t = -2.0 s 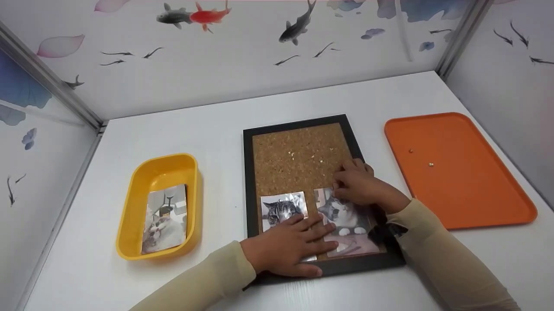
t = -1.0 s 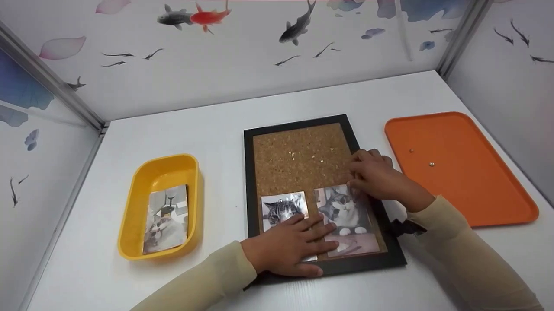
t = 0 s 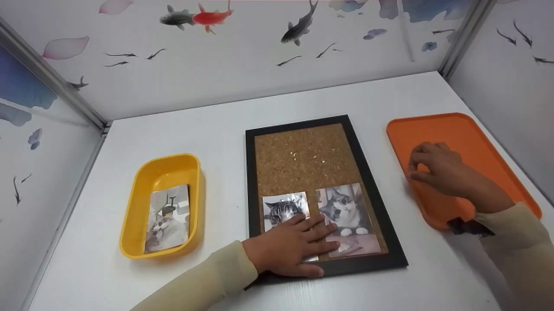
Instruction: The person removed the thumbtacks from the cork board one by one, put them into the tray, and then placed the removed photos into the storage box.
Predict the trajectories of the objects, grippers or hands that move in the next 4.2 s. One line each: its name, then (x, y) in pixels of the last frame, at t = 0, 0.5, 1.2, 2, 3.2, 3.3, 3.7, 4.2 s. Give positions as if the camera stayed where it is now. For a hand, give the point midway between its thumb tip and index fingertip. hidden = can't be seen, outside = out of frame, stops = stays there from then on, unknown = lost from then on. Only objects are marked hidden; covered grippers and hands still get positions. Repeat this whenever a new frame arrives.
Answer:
right hand: (413, 179) (434, 171) (439, 161) (436, 157) (434, 159) (433, 159) (420, 158) (397, 165)

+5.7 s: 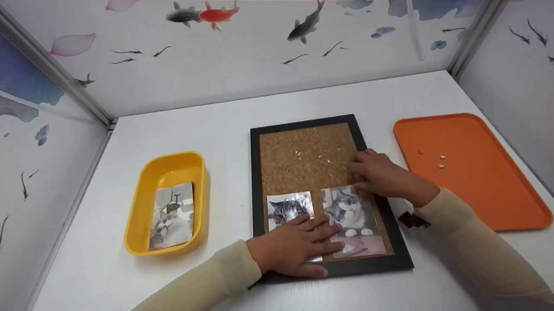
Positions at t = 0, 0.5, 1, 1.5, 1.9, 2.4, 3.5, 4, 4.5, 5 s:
right hand: (355, 187) (354, 191) (356, 194) (360, 197) (367, 192) (363, 200) (366, 200) (367, 200) stops

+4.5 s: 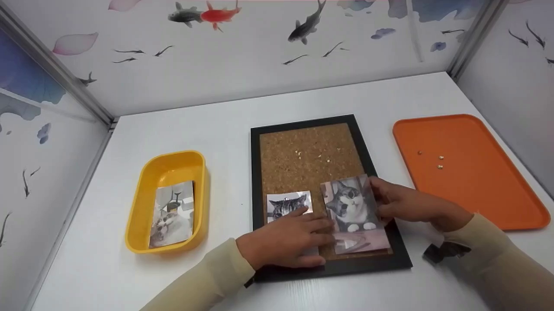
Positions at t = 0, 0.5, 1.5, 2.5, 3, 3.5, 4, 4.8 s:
gray and white cat photo: (354, 214) (355, 212) (347, 200) (327, 190) (316, 183) (305, 181) (291, 178) (266, 175)
left hand: (333, 249) (304, 231) (177, 213) (165, 217) unknown
right hand: (366, 197) (368, 196) (359, 185) (338, 173) (329, 169) (319, 167) (307, 167) (284, 166)

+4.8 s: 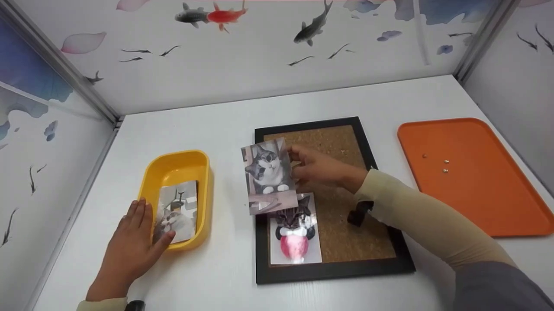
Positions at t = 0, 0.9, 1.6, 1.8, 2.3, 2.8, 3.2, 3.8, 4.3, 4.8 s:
gray and white cat photo: (269, 176) (241, 178) (221, 183) (215, 184) (200, 190) (192, 191) (185, 188) (174, 195) (170, 198) (171, 200)
right hand: (288, 167) (259, 168) (239, 173) (232, 174) (215, 181) (207, 177) (201, 177) (188, 184) (183, 188) (183, 187)

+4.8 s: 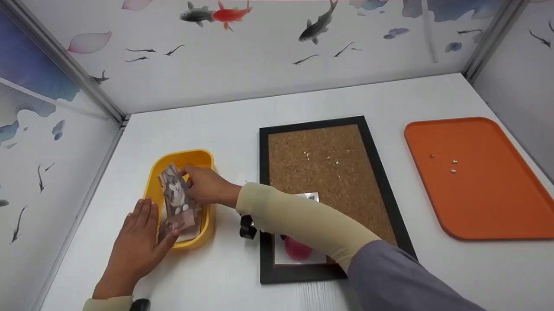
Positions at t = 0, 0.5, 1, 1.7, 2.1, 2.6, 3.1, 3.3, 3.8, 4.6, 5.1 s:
gray and white cat photo: (176, 199) (174, 204) (173, 206) (176, 208) (181, 213) stops
right hand: (188, 186) (185, 188) (182, 193) (189, 196) (192, 194) (196, 190) (216, 179) (227, 179) (248, 180) (286, 178) (295, 183)

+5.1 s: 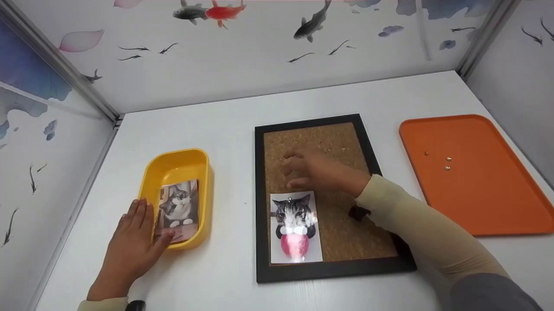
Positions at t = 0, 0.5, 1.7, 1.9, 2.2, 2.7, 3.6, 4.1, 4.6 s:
left hand: (167, 217) (167, 217) (168, 218) (167, 217) (168, 217) (179, 214) (294, 247) unknown
right hand: (290, 182) (297, 194) (296, 198) stops

